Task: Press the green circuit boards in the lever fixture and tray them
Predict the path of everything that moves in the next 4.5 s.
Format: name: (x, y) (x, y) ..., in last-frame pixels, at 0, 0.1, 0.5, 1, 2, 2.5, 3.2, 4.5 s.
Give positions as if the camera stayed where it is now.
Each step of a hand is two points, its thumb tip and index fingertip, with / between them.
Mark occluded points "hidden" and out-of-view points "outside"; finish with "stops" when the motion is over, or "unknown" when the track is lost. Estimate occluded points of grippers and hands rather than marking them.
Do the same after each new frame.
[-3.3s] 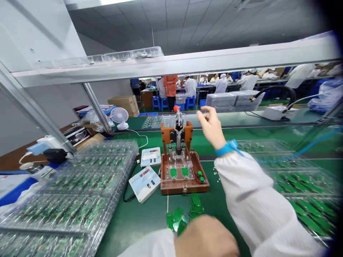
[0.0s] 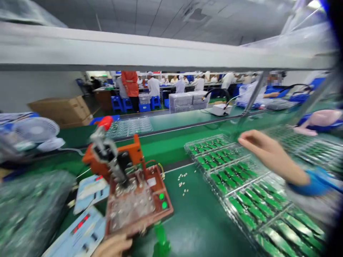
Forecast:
red-handled fixture lever: (106, 124) (106, 124) (106, 124) (106, 124) (106, 124) (106, 124) (81, 122) (103, 189)
green circuit board: hidden hidden outside outside (122, 221) (118, 225) stops
green circuit board: hidden hidden outside outside (143, 209) (140, 210) (140, 210) hidden
right hand: (237, 142)/(237, 144) (241, 191)/(238, 187) outside outside (142, 215)/(140, 204) (148, 192)/(146, 189) (68, 93)/(71, 100) (116, 220)/(75, 233)

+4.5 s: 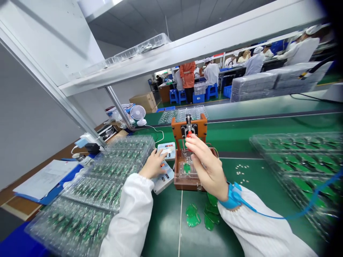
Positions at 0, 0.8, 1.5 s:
left hand: (166, 171)/(169, 153) (166, 179)/(167, 154) (162, 181)/(165, 155)

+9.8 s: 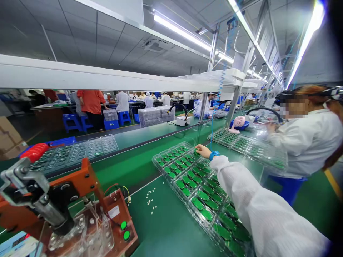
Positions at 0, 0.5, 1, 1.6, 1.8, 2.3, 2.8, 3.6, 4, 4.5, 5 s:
red-handled fixture lever: (35, 152) (35, 152) (35, 152) (35, 152) (35, 152) (35, 152) (35, 152) (35, 152) (35, 152) (35, 152) outside
green circuit board: hidden hidden outside outside outside outside (98, 247) (95, 253) outside outside outside
right hand: (192, 149)/(193, 147) (191, 150)/(194, 149) (181, 233)/(196, 243) outside outside outside outside/(90, 246) outside/(94, 245) (99, 255)/(96, 237) (63, 153)/(69, 143) outside

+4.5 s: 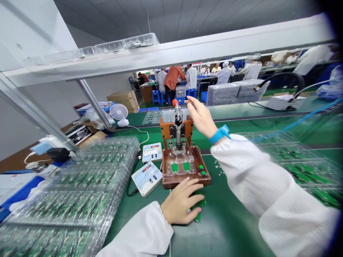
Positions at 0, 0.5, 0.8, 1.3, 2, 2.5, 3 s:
red-handled fixture lever: (175, 103) (177, 103) (180, 129) (178, 136) (180, 137) (181, 135) hidden
left hand: (201, 210)/(204, 200) (199, 208)/(202, 200) (199, 207)/(202, 201) (200, 206)/(202, 201) (166, 169)/(167, 173) (154, 181)/(156, 156) (154, 181)/(156, 156)
right hand: (185, 104)/(184, 100) (172, 88)/(167, 77) (180, 131)/(171, 118) (181, 150)/(175, 143) (179, 155)/(176, 142) (179, 156)/(177, 141) unknown

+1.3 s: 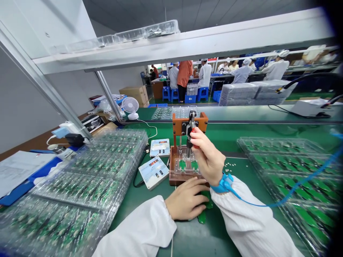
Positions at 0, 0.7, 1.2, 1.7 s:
left hand: (207, 208)/(209, 203) (175, 165)/(175, 170) (160, 176)/(163, 151) (161, 176)/(164, 151)

